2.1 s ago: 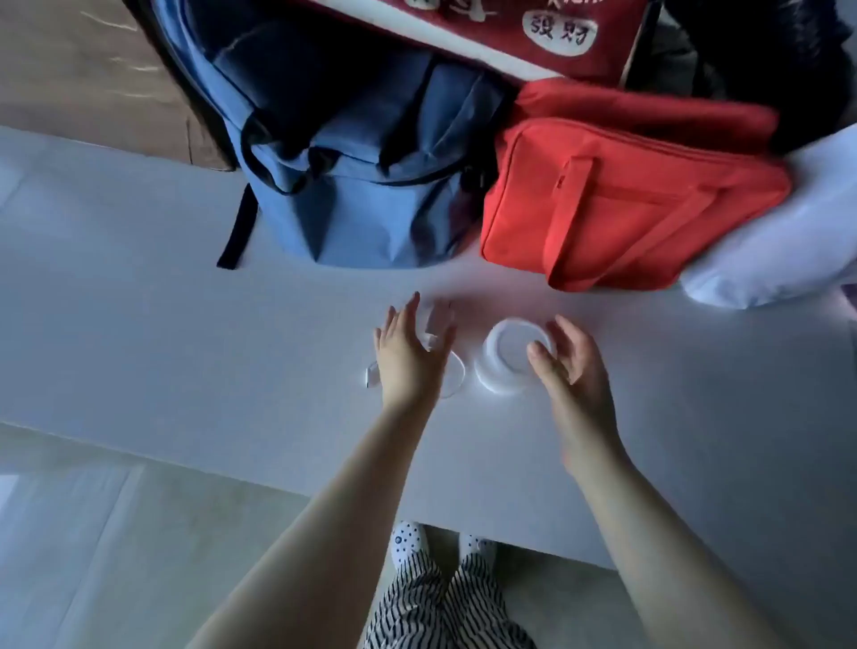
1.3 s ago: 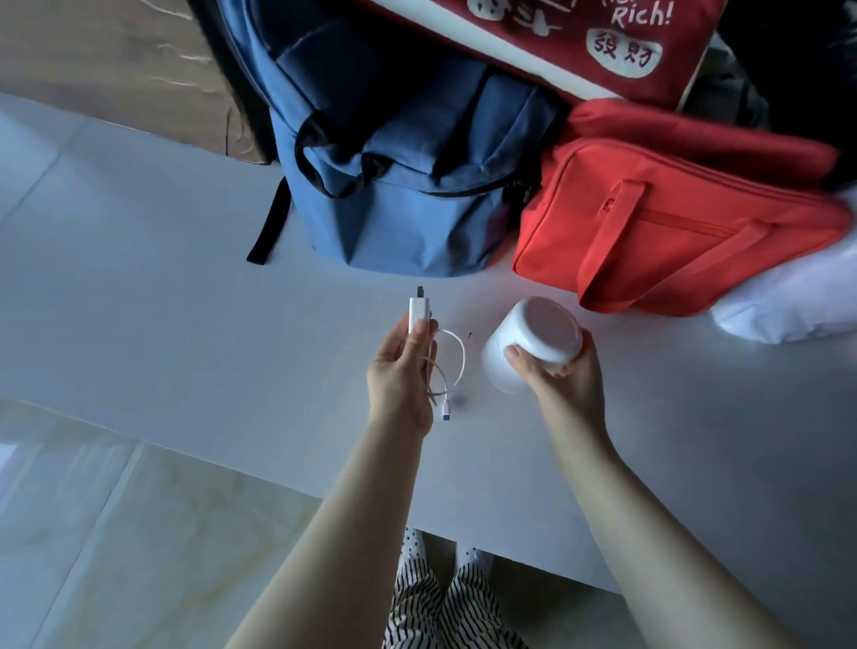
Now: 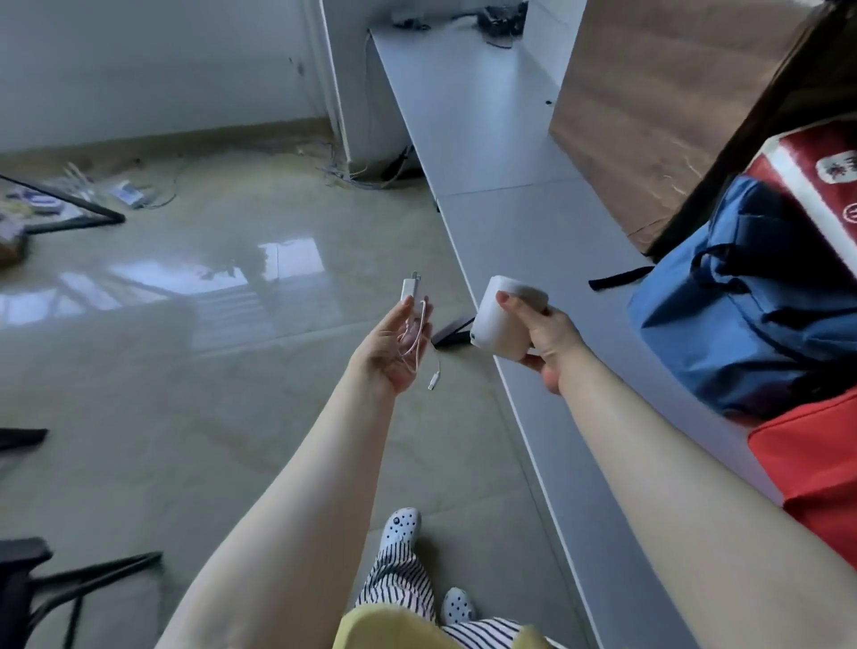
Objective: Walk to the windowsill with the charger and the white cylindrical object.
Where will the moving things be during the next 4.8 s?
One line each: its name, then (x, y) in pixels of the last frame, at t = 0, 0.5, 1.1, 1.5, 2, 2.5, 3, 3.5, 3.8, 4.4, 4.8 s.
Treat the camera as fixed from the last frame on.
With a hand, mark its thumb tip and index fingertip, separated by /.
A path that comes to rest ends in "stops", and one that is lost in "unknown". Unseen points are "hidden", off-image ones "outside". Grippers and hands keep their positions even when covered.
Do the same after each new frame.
white charger with cable: (408, 294) (295, 269) (246, 205) (233, 158) (210, 124) (153, 87) (149, 52) (154, 22) (150, 7) outside outside
white cylindrical device: (508, 318) (390, 278) (323, 213) (297, 157) (268, 131) (210, 92) (197, 57) (194, 19) (188, 7) outside outside
left hand: (416, 297)/(420, 300) (301, 272)/(309, 278) (249, 207)/(262, 219) (234, 155)/(243, 171) (210, 122)/(218, 134) (155, 84)/(163, 97) (150, 50)/(160, 64) (156, 21)/(162, 31) (153, 8)/(157, 16) outside outside
right hand: (501, 292)/(511, 297) (376, 253)/(396, 267) (309, 191)/(335, 212) (285, 139)/(305, 160) (253, 116)/(277, 140) (202, 81)/(224, 102) (187, 45)/(211, 69) (187, 12)/(207, 30) outside/(201, 18) outside outside

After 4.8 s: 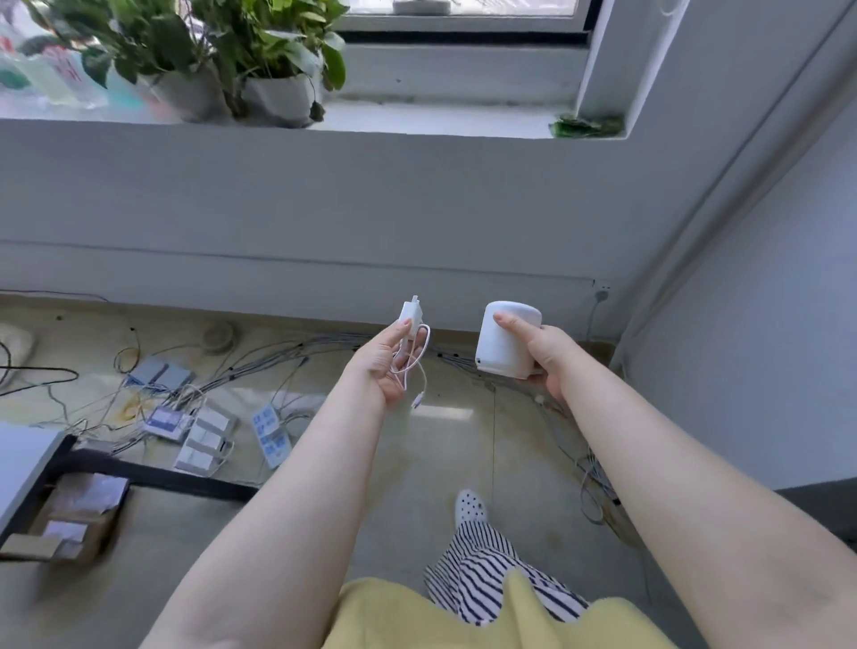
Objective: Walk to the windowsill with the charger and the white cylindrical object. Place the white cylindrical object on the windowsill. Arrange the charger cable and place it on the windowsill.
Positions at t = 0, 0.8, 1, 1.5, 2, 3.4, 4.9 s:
white charger with cable: (411, 316) (402, 124) (397, 87) (397, 62) (395, 58) (392, 37) (369, 53)
white cylindrical device: (508, 340) (458, 134) (455, 88) (455, 69) (453, 54) stops
left hand: (418, 322)/(419, 325) (404, 124)/(406, 132) (401, 92)/(395, 94) (400, 68)/(396, 67) (399, 62)/(396, 63) (394, 40)/(401, 44) (367, 69)/(380, 69)
right hand: (495, 313)/(505, 329) (451, 122)/(462, 142) (447, 87)/(468, 94) (446, 88)/(472, 74) (452, 85)/(488, 58) (382, 66)/(398, 74) (444, 23)/(439, 14)

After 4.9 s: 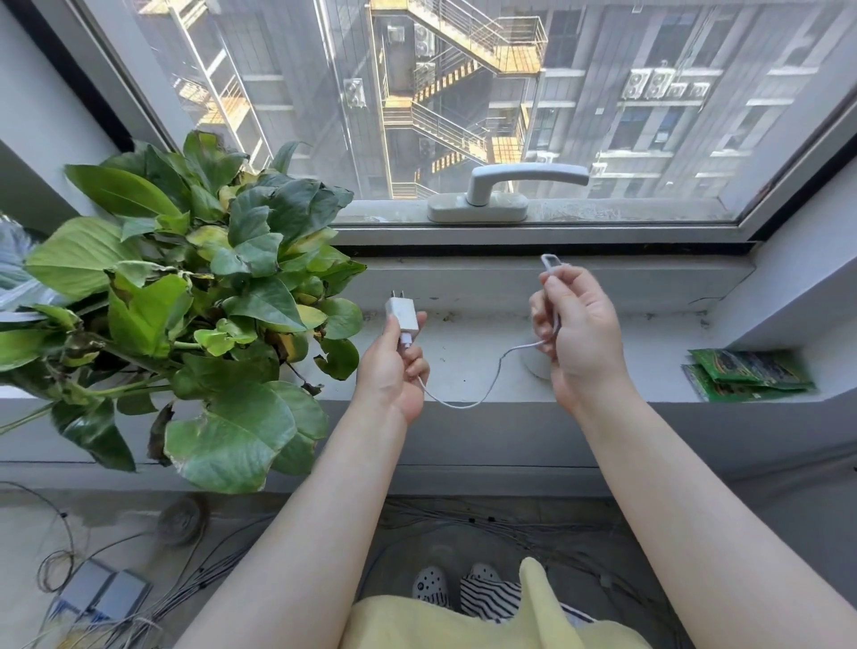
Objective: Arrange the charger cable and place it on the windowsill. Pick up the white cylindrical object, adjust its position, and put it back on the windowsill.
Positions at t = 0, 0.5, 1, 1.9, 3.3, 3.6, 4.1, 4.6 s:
white charger with cable: (402, 316) (412, 293) (420, 284) (436, 282) (443, 335) stops
white cylindrical device: (534, 356) (534, 356) (534, 356) (534, 356) (534, 356) (534, 356) (534, 356) (585, 302)
left hand: (393, 317)/(415, 316) (403, 292)/(424, 291) (419, 289)/(427, 292) (440, 287)/(432, 282) (457, 339)/(424, 339) (463, 338)/(424, 333) (520, 322)/(499, 295) (564, 368)/(546, 312)
right hand: (548, 283)/(545, 281) (480, 319)/(474, 322) (441, 374)/(443, 348) (463, 331)/(455, 333) (476, 346)/(483, 334) (476, 341)/(489, 320) (584, 305)/(599, 276) (567, 367)/(578, 314)

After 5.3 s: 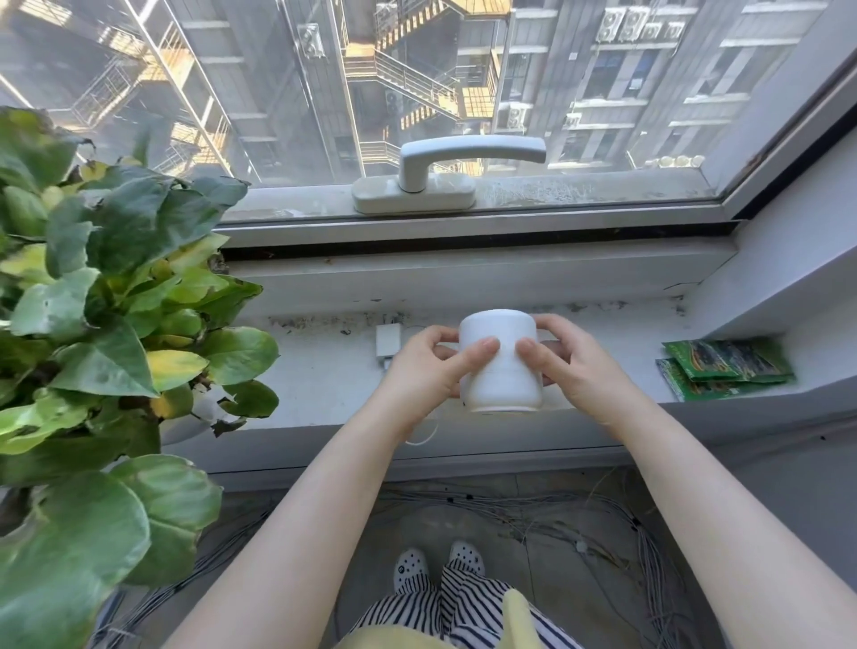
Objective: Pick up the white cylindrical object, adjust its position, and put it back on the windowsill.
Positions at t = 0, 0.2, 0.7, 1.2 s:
white cylindrical device: (499, 360) (480, 362) (492, 345) (499, 364)
left hand: (496, 343)/(472, 340) (464, 323)/(461, 355) (479, 335)/(461, 333) (485, 340)/(456, 335)
right hand: (518, 343)/(506, 326) (509, 357)/(488, 320) (515, 362)/(498, 325) (515, 348)/(486, 351)

